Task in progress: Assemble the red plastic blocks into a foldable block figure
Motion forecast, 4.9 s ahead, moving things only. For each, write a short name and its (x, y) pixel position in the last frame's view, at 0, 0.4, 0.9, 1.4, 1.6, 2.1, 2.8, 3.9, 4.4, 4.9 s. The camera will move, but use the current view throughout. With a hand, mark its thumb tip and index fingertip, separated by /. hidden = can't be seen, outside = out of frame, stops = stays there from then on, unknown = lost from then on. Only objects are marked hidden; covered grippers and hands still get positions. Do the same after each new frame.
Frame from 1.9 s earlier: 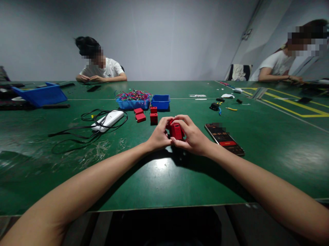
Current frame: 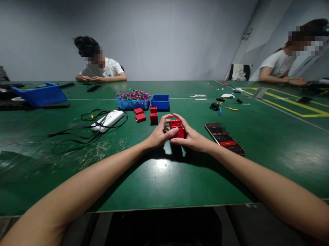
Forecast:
red plastic block assembly: (177, 131) (178, 130) (178, 130) (178, 130) (178, 130) (178, 131) (177, 130) (192, 114) stops
left hand: (177, 130)/(174, 117) (178, 131)/(177, 121) (179, 133)/(177, 122) (180, 134)/(177, 122) (179, 134)/(176, 122) (180, 134)/(178, 125) (180, 130)/(179, 128) (177, 141)/(177, 134) (175, 140)/(177, 133) (163, 128)/(159, 114)
right hand: (172, 142)/(173, 114) (173, 143)/(172, 119) (175, 142)/(173, 119) (175, 142)/(173, 120) (175, 142)/(173, 120) (174, 142)/(172, 121) (174, 139)/(172, 122) (184, 127)/(182, 119) (177, 143)/(169, 132) (176, 143)/(170, 135)

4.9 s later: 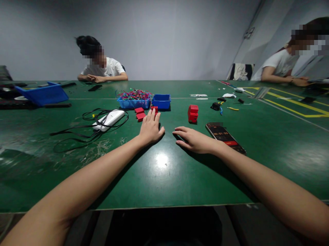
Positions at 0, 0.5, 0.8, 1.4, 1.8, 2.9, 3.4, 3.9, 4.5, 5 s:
red U-shaped base block: (155, 111) (164, 118) (176, 128) (179, 128) (176, 129) stops
left hand: (163, 127)/(160, 113) (169, 131)/(172, 122) (176, 140)/(178, 129) (179, 145)/(177, 136) (175, 131)/(175, 130) (174, 131)/(175, 133) (174, 131)/(175, 133) (175, 132)/(176, 132) (174, 129)/(175, 133) (174, 128)/(175, 130)
right hand: (177, 143)/(171, 134) (179, 140)/(174, 135) (182, 138)/(177, 134) (178, 131)/(176, 128) (178, 132)/(175, 129) (177, 129)/(176, 136) (178, 128)/(176, 136) (178, 129)/(177, 136) (178, 131)/(176, 134) (178, 132)/(174, 133)

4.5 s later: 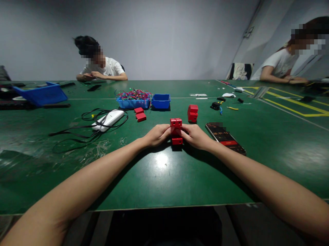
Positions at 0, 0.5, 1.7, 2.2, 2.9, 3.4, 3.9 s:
left hand: (174, 128)/(175, 133) (174, 128)/(175, 130) (175, 131)/(176, 129) (174, 131)/(175, 129) (174, 128)/(172, 133) (168, 120)/(171, 129) (157, 123)/(149, 116)

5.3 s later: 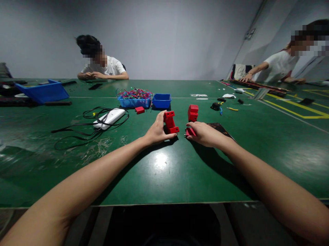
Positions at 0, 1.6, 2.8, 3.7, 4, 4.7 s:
flat red plug-in block: (191, 132) (185, 125) (184, 122) (185, 118) (187, 118) (192, 123)
right hand: (188, 137)/(186, 127) (188, 113)/(184, 123) (185, 125)/(186, 120) (184, 117)/(186, 114) (192, 109)/(191, 121) (200, 106)/(190, 121)

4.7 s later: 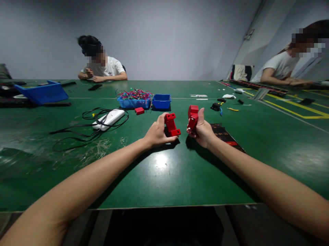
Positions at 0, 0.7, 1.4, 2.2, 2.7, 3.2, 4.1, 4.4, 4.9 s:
flat red plug-in block: (192, 124) (187, 118) (187, 118) (186, 117) (187, 120) (188, 122) (187, 124) (186, 124) (180, 127)
right hand: (201, 107)/(191, 122) (184, 118)/(187, 121) (189, 116)/(188, 118) (188, 118)/(187, 117) (191, 111)/(187, 120) (181, 122)/(185, 116) (178, 128)/(186, 119) (176, 128)/(182, 119) (174, 136)/(176, 120)

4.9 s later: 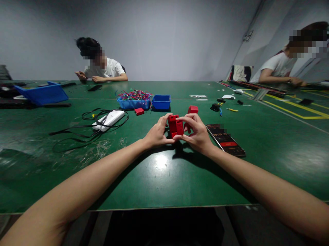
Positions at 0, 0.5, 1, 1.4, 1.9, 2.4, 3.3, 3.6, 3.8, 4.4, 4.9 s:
left hand: (177, 141)/(173, 114) (177, 141)/(174, 114) (178, 140)/(173, 115) (178, 140)/(174, 115) (177, 141)/(174, 115) (177, 142)/(175, 115) (176, 141)/(174, 114) (173, 140)/(173, 112) (162, 126)/(162, 105) (149, 119)/(141, 114) (149, 119)/(143, 114)
right hand: (174, 136)/(176, 121) (175, 134)/(177, 120) (178, 133)/(177, 119) (177, 134)/(178, 120) (178, 133)/(177, 120) (177, 129)/(177, 118) (176, 131)/(176, 115) (175, 134)/(176, 116) stops

